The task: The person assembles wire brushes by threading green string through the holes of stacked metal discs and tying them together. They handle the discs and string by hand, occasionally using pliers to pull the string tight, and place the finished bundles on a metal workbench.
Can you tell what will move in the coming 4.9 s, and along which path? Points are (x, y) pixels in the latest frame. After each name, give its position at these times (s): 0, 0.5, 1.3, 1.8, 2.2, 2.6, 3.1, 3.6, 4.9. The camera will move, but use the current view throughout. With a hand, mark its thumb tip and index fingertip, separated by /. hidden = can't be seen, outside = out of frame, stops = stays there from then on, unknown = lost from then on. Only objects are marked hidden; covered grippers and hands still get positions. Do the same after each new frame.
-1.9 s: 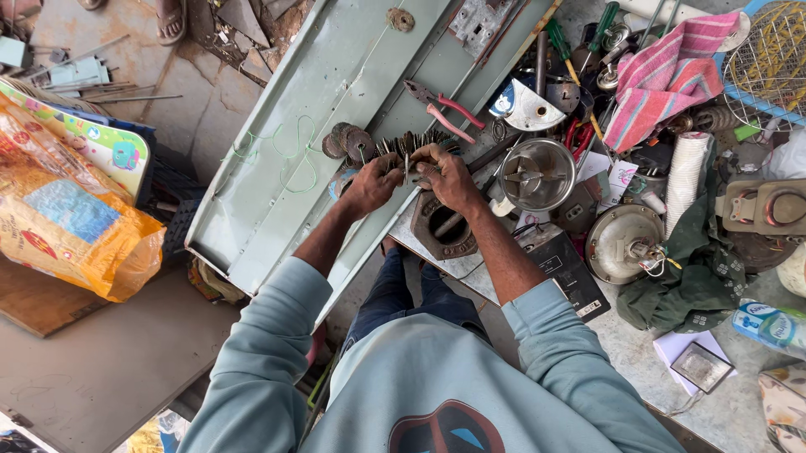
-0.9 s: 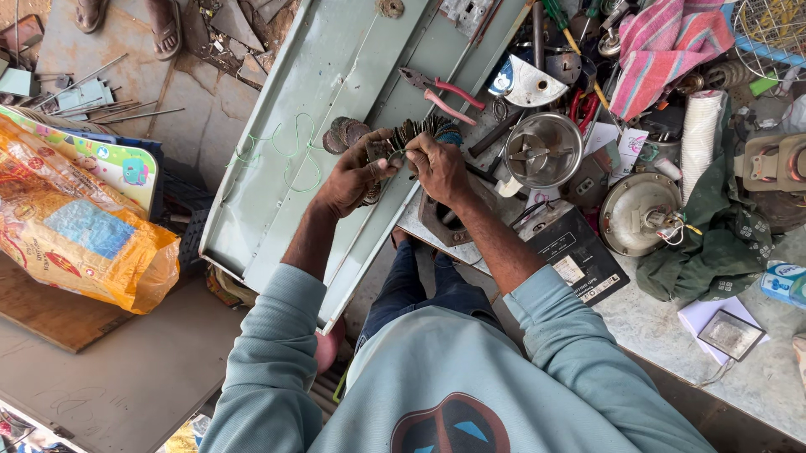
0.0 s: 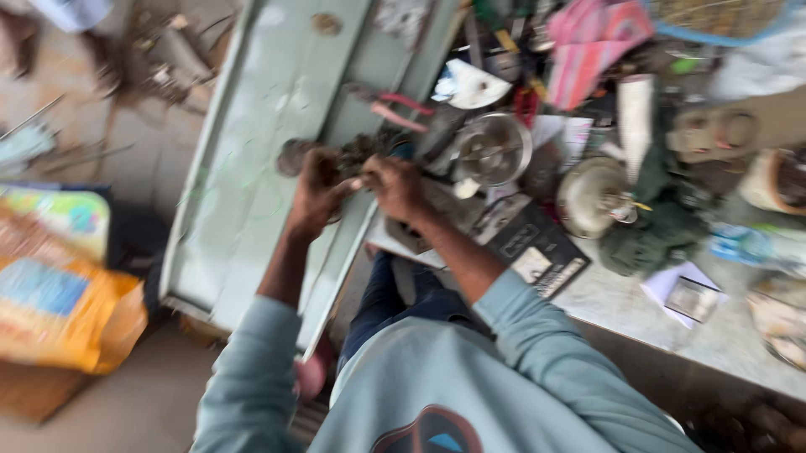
bundle of toothed metal discs on green string: (350, 159) (353, 159) (326, 203) (319, 198) (316, 187) (329, 186) (341, 189) (349, 207) (353, 187)
left hand: (358, 186)/(333, 161) (335, 179)/(336, 166) (297, 173)/(293, 159) (281, 215)/(281, 189) (292, 190)/(288, 191) (289, 180)/(299, 181) (289, 211)/(280, 218) (263, 275)/(263, 267) (356, 183)/(359, 181)
right hand: (354, 176)/(363, 176) (350, 175)/(357, 170) (365, 166)/(365, 173) (374, 180)/(374, 185) (382, 168)/(387, 173) (393, 132)/(397, 136) (397, 130)/(398, 135) (428, 125)/(431, 129) (345, 158)/(346, 159)

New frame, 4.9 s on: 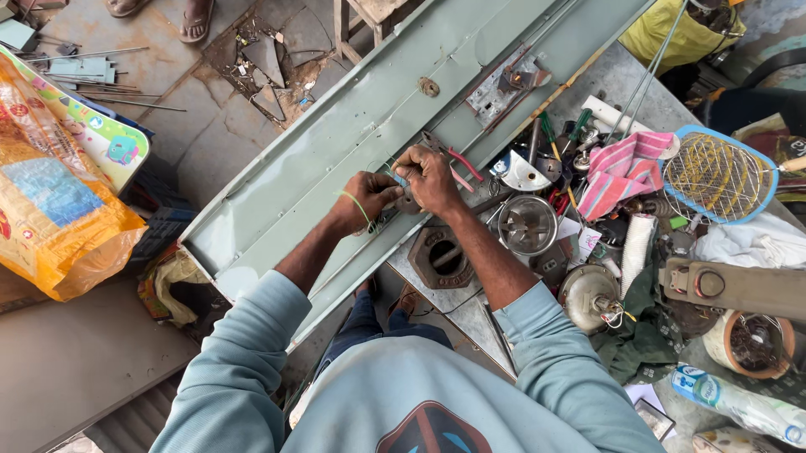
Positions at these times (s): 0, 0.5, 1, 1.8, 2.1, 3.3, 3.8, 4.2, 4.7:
bundle of toothed metal discs on green string: (395, 196) (378, 203) (373, 199) (376, 203) (384, 203) (402, 198) stops
left hand: (399, 195)/(400, 194) (371, 181)/(367, 179) (366, 160)/(367, 165) (354, 185)/(357, 146) (384, 189)/(376, 191) (396, 198)/(397, 195) (395, 200)/(386, 197) (400, 194)/(401, 189) (403, 187)/(399, 185)
right hand: (400, 170)/(401, 171) (401, 184)/(403, 184) (404, 183)/(402, 188) (404, 180)/(402, 185) (408, 176)/(405, 180) (423, 179)/(423, 180) (398, 203)/(403, 193) (400, 205)/(409, 200) (423, 187)/(423, 195)

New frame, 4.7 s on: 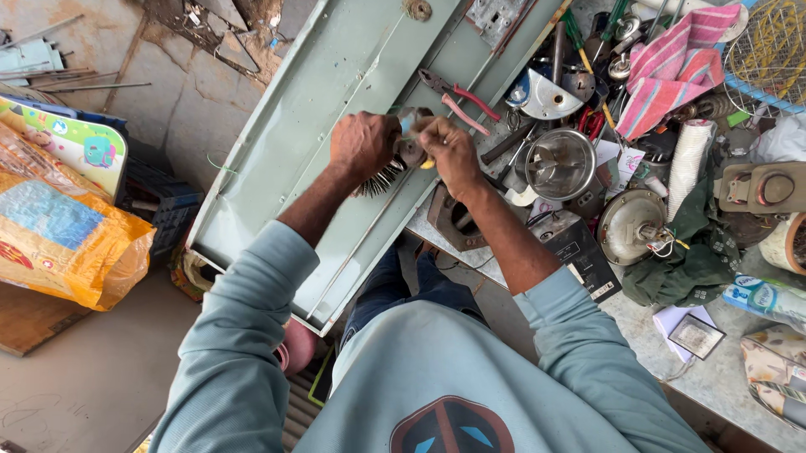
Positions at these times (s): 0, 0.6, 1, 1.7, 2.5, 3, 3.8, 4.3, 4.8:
bundle of toothed metal discs on green string: (395, 156) (388, 149) (388, 157) (381, 149) (381, 146) (394, 143) (373, 150) (363, 160) (374, 160)
left hand: (397, 138)/(393, 135) (369, 152)/(370, 152) (393, 152)/(394, 149) (373, 129)/(357, 135) (378, 135)/(383, 137) (381, 132)/(373, 133) (395, 180)/(389, 193) (341, 212)/(339, 209) (321, 153)/(323, 152)
right hand: (420, 135)/(421, 144) (435, 127)/(433, 132) (398, 127)/(403, 135) (382, 135)/(385, 120) (381, 137)/(384, 126) (417, 120)/(419, 122) (396, 143)/(401, 141) (401, 143)/(404, 140) (426, 107)/(425, 117)

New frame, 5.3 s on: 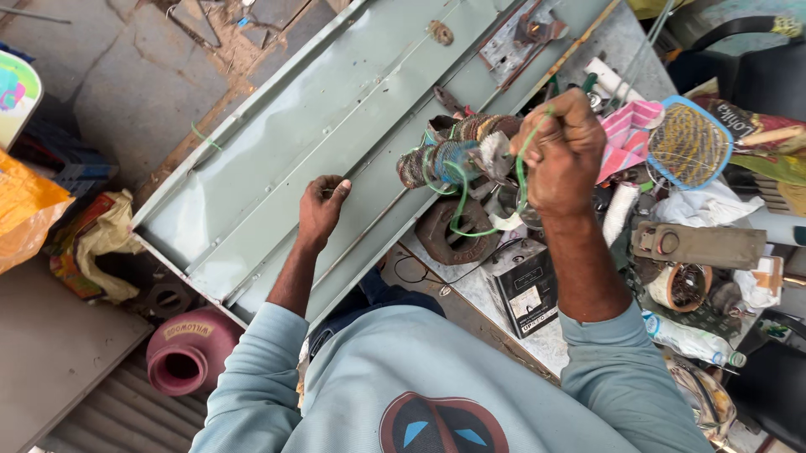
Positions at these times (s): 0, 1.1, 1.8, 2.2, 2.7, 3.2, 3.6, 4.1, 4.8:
bundle of toothed metal discs on green string: (456, 154) (593, 249) (508, 249) (431, 288) (455, 264) (582, 315) (652, 401) (591, 422) (626, 420)
small rectangular floodlight with handle: (667, 346) (667, 346) (667, 346) (667, 346) (704, 352) (793, 395) (504, 187) (411, 164) (377, 132)
left hand: (347, 183)/(339, 182) (557, 214)/(555, 192) (476, 253)/(496, 240) (443, 232)/(441, 230) (424, 266)/(422, 280) (597, 290)/(530, 319) (711, 332)/(623, 352) (607, 377)/(565, 379) outside/(592, 424)
right hand: (543, 115)/(540, 127) (679, 199)/(687, 206) (731, 279)/(734, 257) (631, 377)/(643, 382) (634, 297)/(639, 296) (669, 319)/(683, 320) (786, 304)/outside (616, 213)/(648, 191) (582, 180)/(642, 73)

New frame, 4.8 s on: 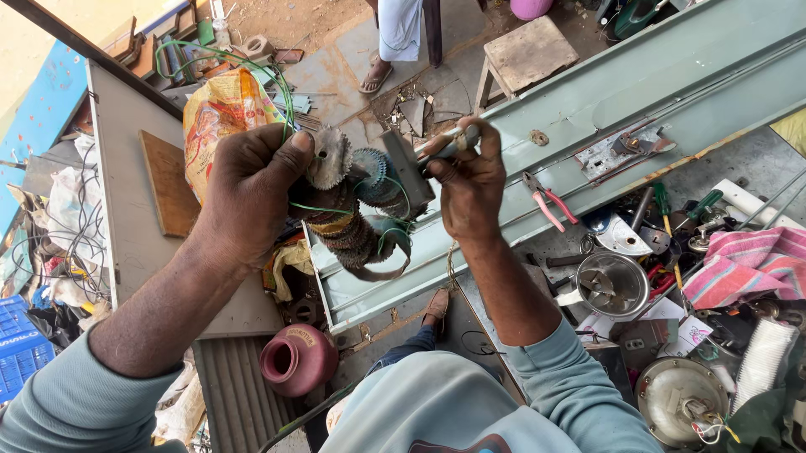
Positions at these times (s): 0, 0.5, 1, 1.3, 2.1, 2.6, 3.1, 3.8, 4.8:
bundle of toothed metal discs on green string: (353, 204) (375, 199) (387, 207) (359, 217) (376, 214) (354, 213) (373, 214) (370, 222) (380, 191)
small rectangular floodlight with handle: (411, 167) (452, 161) (515, 140) (486, 165) (489, 179) (415, 198) (450, 186) (433, 205) (424, 237)
left hand: (306, 135)/(323, 164) (328, 139)/(339, 172) (341, 152)/(347, 186) (329, 156)/(330, 188) (332, 165)/(335, 192) (321, 166)/(334, 184) (329, 175)/(333, 203) (330, 175)/(330, 204) (339, 130)/(345, 158)
right hand: (435, 163)/(465, 118) (485, 156)/(507, 117) (554, 139)/(583, 114) (524, 160)/(550, 133) (527, 173)/(543, 150) (443, 199)/(465, 177) (487, 187)/(503, 168) (453, 204)/(473, 185) (434, 246)/(433, 238)

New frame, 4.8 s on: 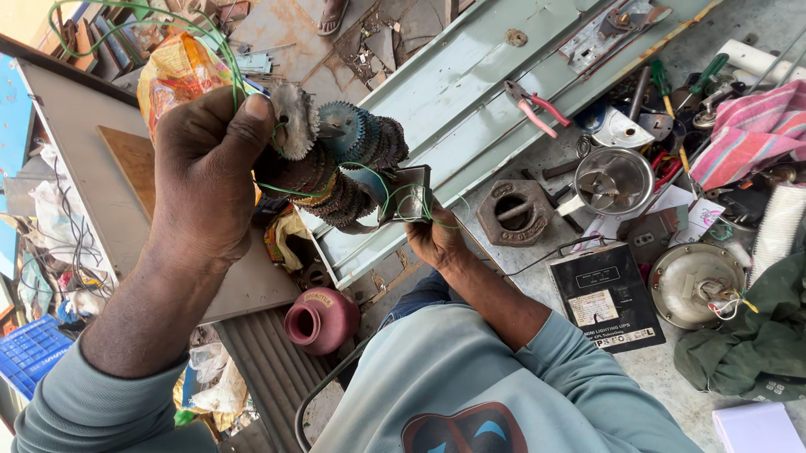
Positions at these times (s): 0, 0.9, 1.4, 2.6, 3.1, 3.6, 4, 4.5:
bundle of toothed metal discs on green string: (332, 161) (357, 162) (379, 163) hidden (410, 199) (425, 167) (451, 153) (447, 174)
small rectangular floodlight with handle: (407, 195) (423, 242) (377, 221) outside (765, 446) (734, 448) (764, 433) (764, 433)
left hand: (261, 98)/(281, 131) (297, 94)/(320, 121) (342, 113)/(360, 140) unknown
right hand: (424, 200)/(421, 191) (445, 246)/(455, 247) (391, 253)/(409, 265) outside/(753, 444) (759, 411)/(759, 411) (743, 425)/(772, 452) outside (582, 272)/(609, 256)

